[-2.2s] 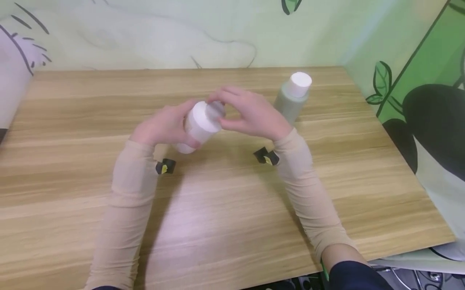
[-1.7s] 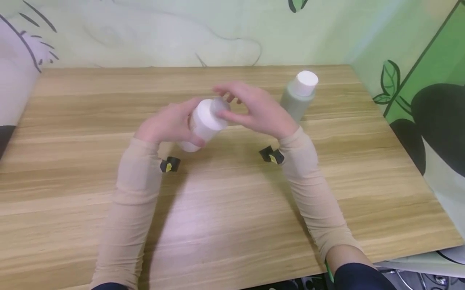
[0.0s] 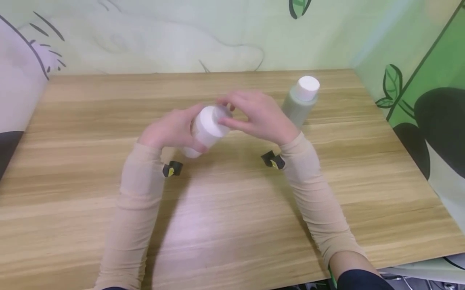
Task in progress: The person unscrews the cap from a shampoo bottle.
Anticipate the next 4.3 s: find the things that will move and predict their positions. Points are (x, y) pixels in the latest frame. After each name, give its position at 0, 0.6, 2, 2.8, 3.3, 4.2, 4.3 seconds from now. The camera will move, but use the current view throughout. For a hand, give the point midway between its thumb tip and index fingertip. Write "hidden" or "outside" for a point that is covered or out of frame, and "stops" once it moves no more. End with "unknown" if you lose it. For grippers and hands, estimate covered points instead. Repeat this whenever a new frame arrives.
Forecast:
white shampoo bottle: (206, 131) (205, 131) (203, 134) (198, 131) (172, 127) (164, 135) (164, 134)
small grey bottle cap: (222, 115) (222, 115) (219, 121) (218, 116) (209, 127) (200, 150) (200, 151)
left hand: (209, 134) (208, 132) (205, 136) (201, 133) (180, 126) (171, 133) (170, 133)
right hand: (217, 116) (215, 119) (216, 124) (217, 119) (208, 129) (199, 149) (199, 150)

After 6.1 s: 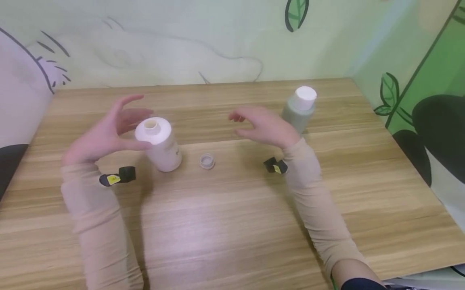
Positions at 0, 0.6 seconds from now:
left hand: (153, 122) (225, 115)
right hand: (229, 128) (290, 90)

